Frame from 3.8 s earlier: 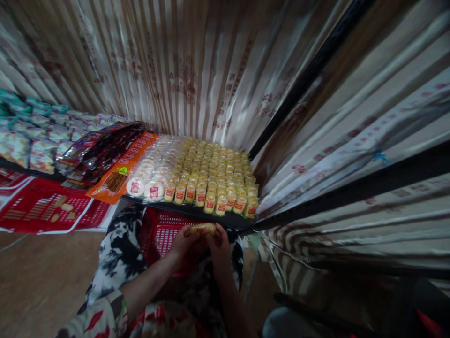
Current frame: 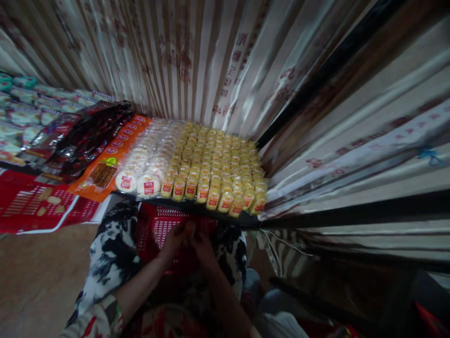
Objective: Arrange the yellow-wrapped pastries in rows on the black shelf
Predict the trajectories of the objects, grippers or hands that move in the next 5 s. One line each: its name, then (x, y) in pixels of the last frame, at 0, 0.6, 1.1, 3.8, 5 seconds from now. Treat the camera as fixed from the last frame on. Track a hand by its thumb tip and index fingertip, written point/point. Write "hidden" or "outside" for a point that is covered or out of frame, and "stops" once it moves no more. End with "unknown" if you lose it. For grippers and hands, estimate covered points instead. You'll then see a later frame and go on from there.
yellow-wrapped pastry: (190, 230) (211, 223) (252, 214) (246, 212) (246, 212)
yellow-wrapped pastry: hidden hidden hidden (185, 240) (190, 203)
left hand: (191, 230)/(187, 228) (209, 232)/(210, 222) (246, 221)/(248, 212) unknown
right hand: (189, 236)/(188, 230) (213, 236)/(215, 222) (248, 235)/(256, 223) (181, 225)/(182, 226) (191, 208)/(196, 199)

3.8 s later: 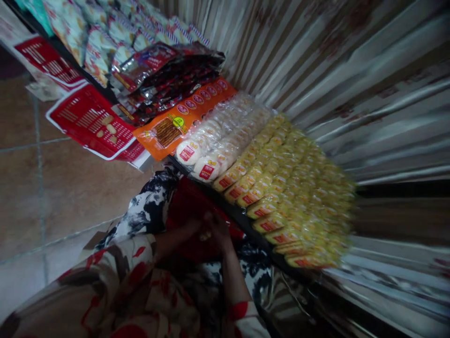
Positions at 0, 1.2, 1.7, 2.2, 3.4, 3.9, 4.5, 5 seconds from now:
yellow-wrapped pastry: (206, 233) (243, 213) (243, 206) (246, 205) stops
yellow-wrapped pastry: hidden hidden hidden hidden hidden hidden (201, 219) (220, 226)
right hand: (209, 217)/(208, 217) (246, 223)/(250, 213) (249, 220)/(252, 213) (244, 228)/(241, 215) unknown

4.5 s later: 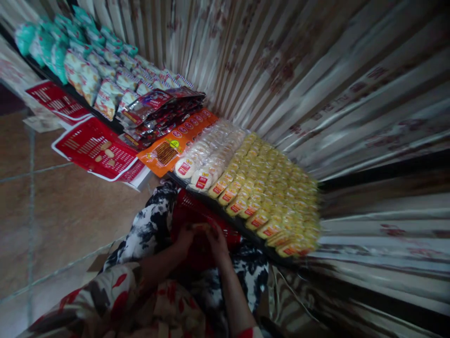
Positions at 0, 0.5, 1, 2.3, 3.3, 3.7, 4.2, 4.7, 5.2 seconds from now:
yellow-wrapped pastry: (200, 227) (218, 229) (226, 226) (231, 216) (251, 221) (249, 218) (251, 219) (249, 213) (250, 215)
left hand: (198, 231)/(197, 224) (208, 236)/(209, 229) (212, 231)/(216, 221) (224, 224)/(229, 220) (241, 226)/(245, 219) (238, 223)/(243, 212) (239, 230)/(250, 221) (237, 229)/(248, 218) (233, 228)/(243, 217)
right hand: (207, 231)/(209, 221) (222, 235)/(228, 223) (226, 230)/(231, 221) (230, 232)/(233, 221) (247, 237)/(253, 227) (243, 235)/(250, 225) (244, 236)/(251, 226) (239, 233)/(249, 220) (238, 233)/(247, 220)

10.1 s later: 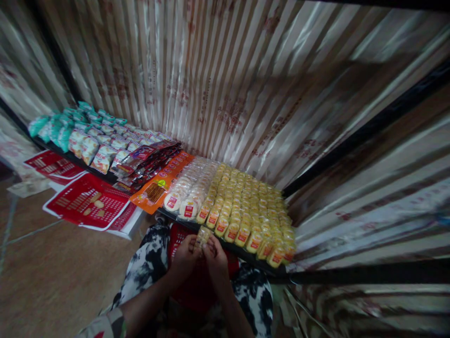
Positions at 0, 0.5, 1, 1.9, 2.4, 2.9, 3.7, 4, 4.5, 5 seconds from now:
yellow-wrapped pastry: (203, 238) (207, 229) (210, 224) (208, 225) (209, 237) (208, 242) (211, 228) stops
left hand: (201, 248)/(201, 241) (206, 235)/(204, 230) (208, 232)/(207, 226) (205, 232)/(204, 224) (198, 238)/(203, 230) (196, 238)/(199, 230) (210, 221)/(217, 215) (213, 221)/(217, 214) (209, 235)/(214, 229) (211, 229)/(214, 226)
right hand: (205, 245)/(207, 234) (211, 245)/(211, 233) (211, 245)/(210, 233) (212, 240)/(214, 229) (212, 243)/(210, 232) (214, 247)/(214, 233) (215, 242)/(214, 232) (219, 240)/(217, 230) (219, 240)/(217, 230) (219, 239)/(220, 228)

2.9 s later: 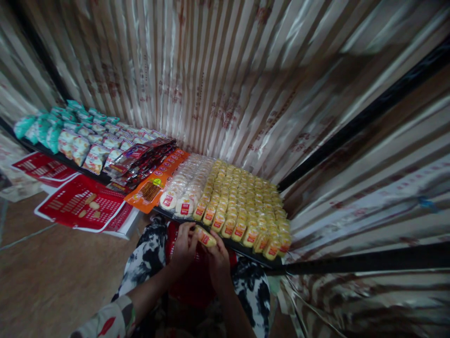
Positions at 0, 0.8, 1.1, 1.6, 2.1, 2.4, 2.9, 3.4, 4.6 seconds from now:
yellow-wrapped pastry: (205, 238) (208, 224) (210, 223) (208, 224) (208, 223) (209, 222) (209, 220) (208, 216) (208, 216)
left hand: (193, 235)/(196, 226) (207, 218)/(214, 211) (209, 217)/(213, 210) (206, 231)/(211, 225) (208, 225)/(211, 222) (206, 227)/(210, 220) (203, 229)/(208, 220) (202, 233)/(208, 223) (189, 235)/(197, 224)
right hand: (211, 243)/(210, 229) (212, 238)/(211, 228) (216, 236)/(214, 226) (215, 235)/(214, 226) (216, 234)/(217, 224) (215, 237)/(215, 225) (217, 240)/(217, 226) (217, 245)/(216, 231) (201, 278)/(198, 265)

